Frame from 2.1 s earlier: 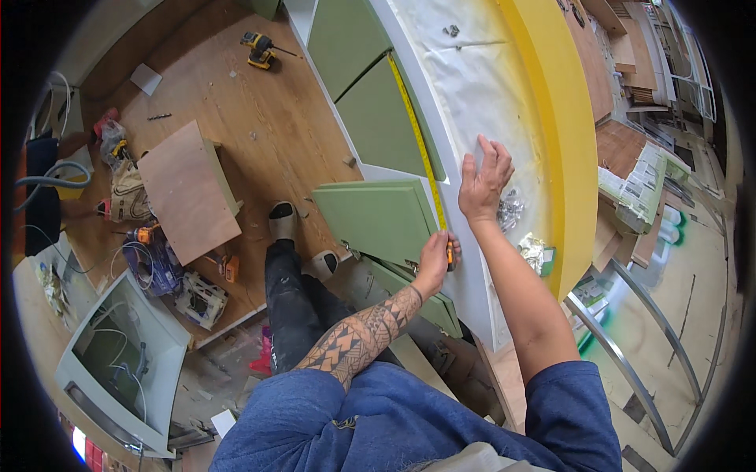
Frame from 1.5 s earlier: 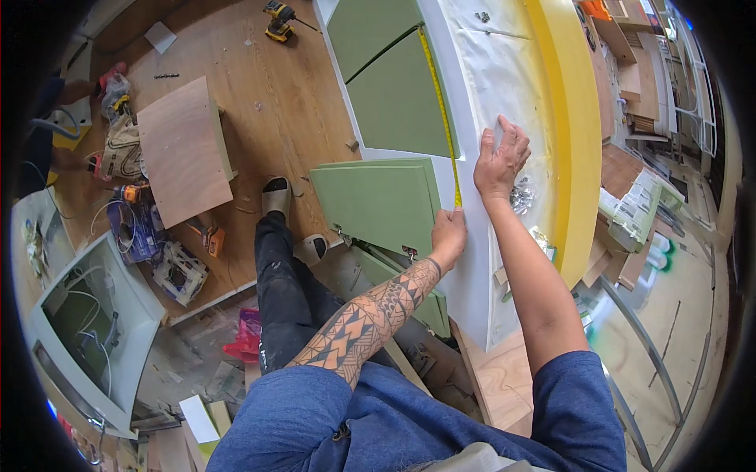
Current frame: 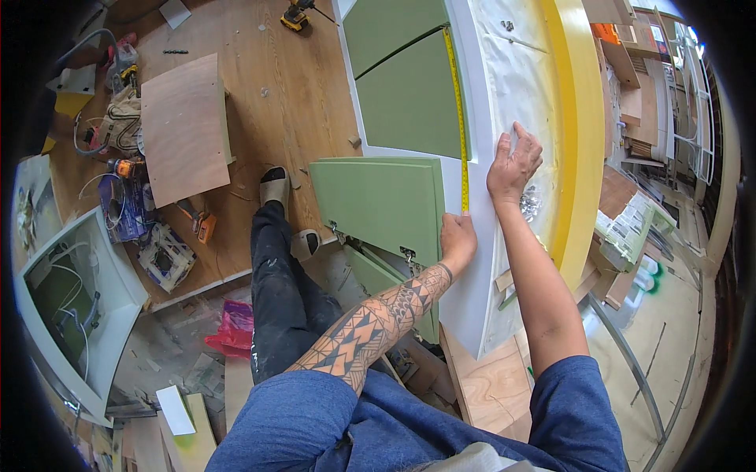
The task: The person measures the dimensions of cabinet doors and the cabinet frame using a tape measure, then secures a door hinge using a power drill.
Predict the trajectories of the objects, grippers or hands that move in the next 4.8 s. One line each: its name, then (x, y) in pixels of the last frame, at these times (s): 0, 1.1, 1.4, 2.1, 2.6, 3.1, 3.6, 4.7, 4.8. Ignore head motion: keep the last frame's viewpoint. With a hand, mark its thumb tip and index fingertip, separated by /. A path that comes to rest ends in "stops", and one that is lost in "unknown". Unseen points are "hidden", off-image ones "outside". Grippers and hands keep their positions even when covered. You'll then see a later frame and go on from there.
orange tape measure with yellow blade: (465, 215) (422, 102) (429, 104) (445, 102) (449, 101) (376, 116) (295, 117) outside outside
left hand: (466, 209)/(461, 220) (418, 91)/(426, 103) (427, 93)/(435, 107) (442, 92)/(447, 110) (445, 91)/(448, 109) (378, 105)/(384, 117) (300, 103)/(301, 111) outside outside
right hand: (502, 133)/(517, 120) (495, 150)/(511, 132) (498, 158)/(514, 141) (501, 158)/(517, 143) (503, 160)/(518, 143) (496, 158)/(512, 140) (482, 151)/(499, 134) (472, 66)/(491, 68) outside

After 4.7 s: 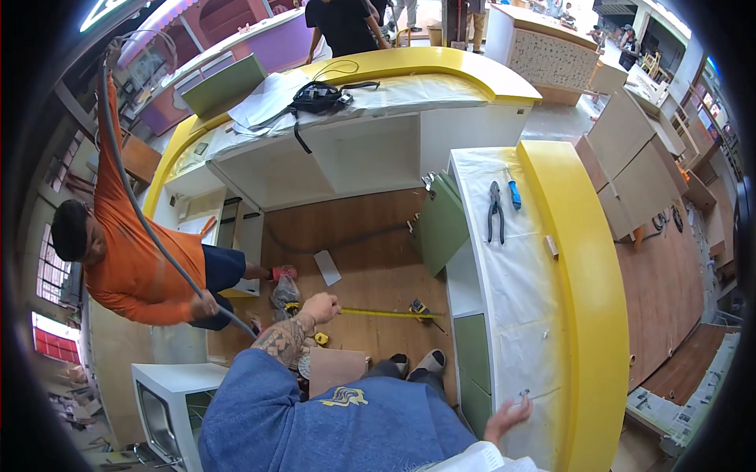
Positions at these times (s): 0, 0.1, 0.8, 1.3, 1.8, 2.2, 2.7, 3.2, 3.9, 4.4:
orange tape measure with yellow blade: (337, 310) (337, 291) (392, 188) (415, 175) (417, 171) stops
left hand: (341, 307)/(335, 306) (340, 286)/(334, 285) (394, 186)/(390, 184) (414, 172)/(413, 170) (418, 167)/(416, 165) stops
right hand: (511, 399)/(525, 395) (498, 348)/(507, 338) (477, 264)/(483, 241) stops

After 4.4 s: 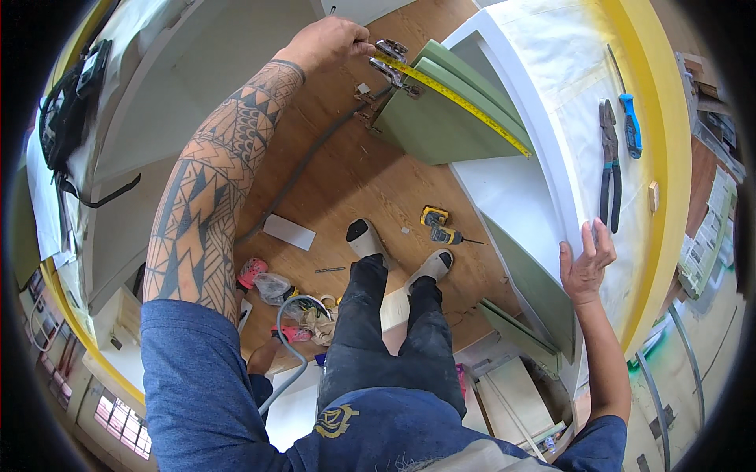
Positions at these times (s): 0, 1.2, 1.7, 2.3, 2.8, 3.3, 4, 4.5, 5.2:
orange tape measure with yellow blade: (372, 51) (428, 50) (425, 39) (389, 29) (388, 29) (387, 31) (386, 26) (388, 23) (384, 29)
left hand: (374, 44)/(361, 41) (397, 29)/(380, 26) (392, 15)/(376, 13) (385, 25)/(371, 23) (383, 25)/(370, 24) (387, 23)/(374, 19) (386, 17)/(373, 15) (389, 12)/(371, 13) (385, 18)/(370, 16)

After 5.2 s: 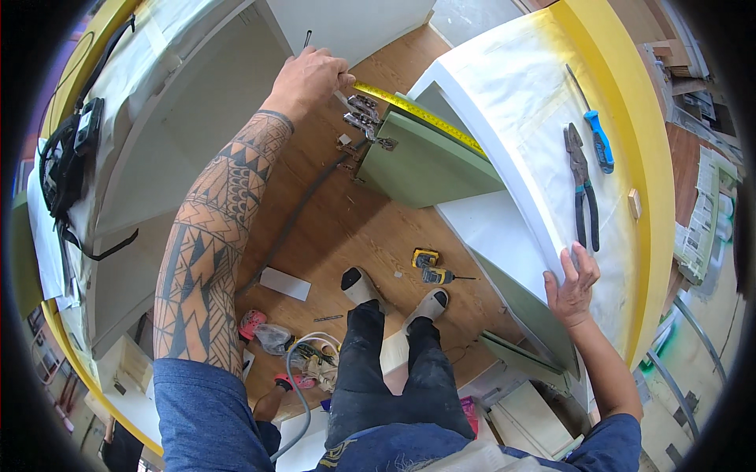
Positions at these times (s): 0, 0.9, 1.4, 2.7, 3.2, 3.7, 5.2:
orange tape measure with yellow blade: (352, 84) (350, 85) (348, 90) (340, 125) (344, 112) (345, 113) (364, 355)
left hand: (352, 74)/(338, 72) (348, 75)/(334, 75) (346, 79)/(335, 80) (336, 120)/(327, 116) (344, 105)/(334, 102) (345, 106)/(334, 102) (376, 352)/(368, 343)
right hand: (551, 270)/(566, 248) (550, 270)/(566, 248) (549, 270)/(565, 248) (555, 270)/(569, 248) (560, 268)/(571, 248) (558, 268)/(571, 247) (519, 252)/(539, 228)

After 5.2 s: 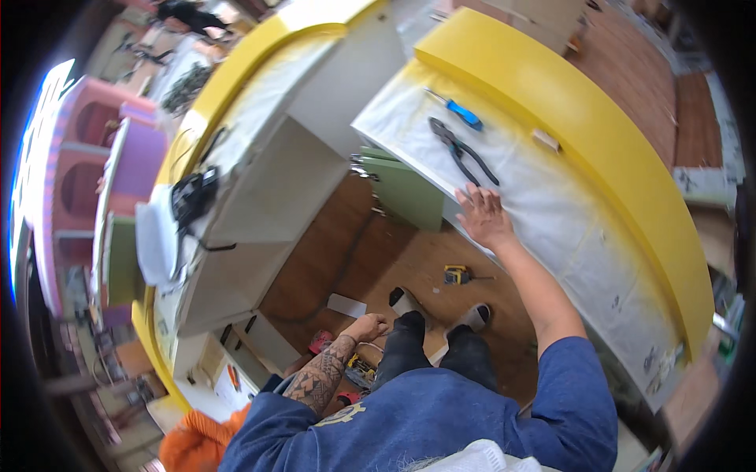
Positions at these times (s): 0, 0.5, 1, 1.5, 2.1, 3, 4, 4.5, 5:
orange tape measure with yellow blade: (380, 327) (377, 290) (436, 235) (514, 347) (544, 419) (577, 395) (595, 371) stops
left hand: (388, 322)/(385, 320) (380, 273)/(385, 274) (448, 228)/(443, 238) (532, 338)/(527, 353) (636, 339)/(633, 337) (655, 390)/(664, 384) (656, 387)/(665, 381) stops
right hand: (461, 215)/(457, 189) (457, 207)/(457, 184) (450, 245)/(455, 243) (542, 345)/(521, 339) (539, 415)/(543, 407) (584, 399)/(583, 391) (599, 373)/(597, 367) (601, 368)/(596, 362) (604, 368)/(598, 362)

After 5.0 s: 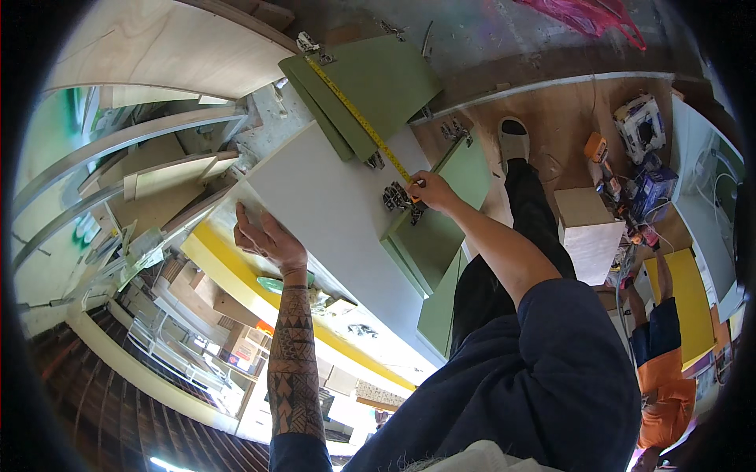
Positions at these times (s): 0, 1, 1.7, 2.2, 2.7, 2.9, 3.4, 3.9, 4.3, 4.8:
orange tape measure with yellow blade: (415, 190) (414, 190) (415, 190) (416, 191) (417, 190) (417, 190) (418, 190) (434, 189) (491, 208) (476, 286)
left hand: (268, 209)/(242, 201) (264, 209)/(238, 202) (266, 209)/(240, 200) (277, 205)/(252, 201) (271, 208)/(244, 202) (277, 206)/(248, 199) (271, 208)/(244, 201) (271, 201)/(243, 196) (281, 185)/(248, 183) (497, 336)/(495, 332)
right hand: (403, 184)/(409, 181) (400, 185)/(409, 182) (401, 186)/(411, 181) (403, 185)/(412, 180) (405, 185)/(411, 181) (406, 185)/(413, 182) (408, 185)/(414, 182) (420, 181)/(426, 174) (474, 200)/(478, 189) (451, 283)/(454, 279)

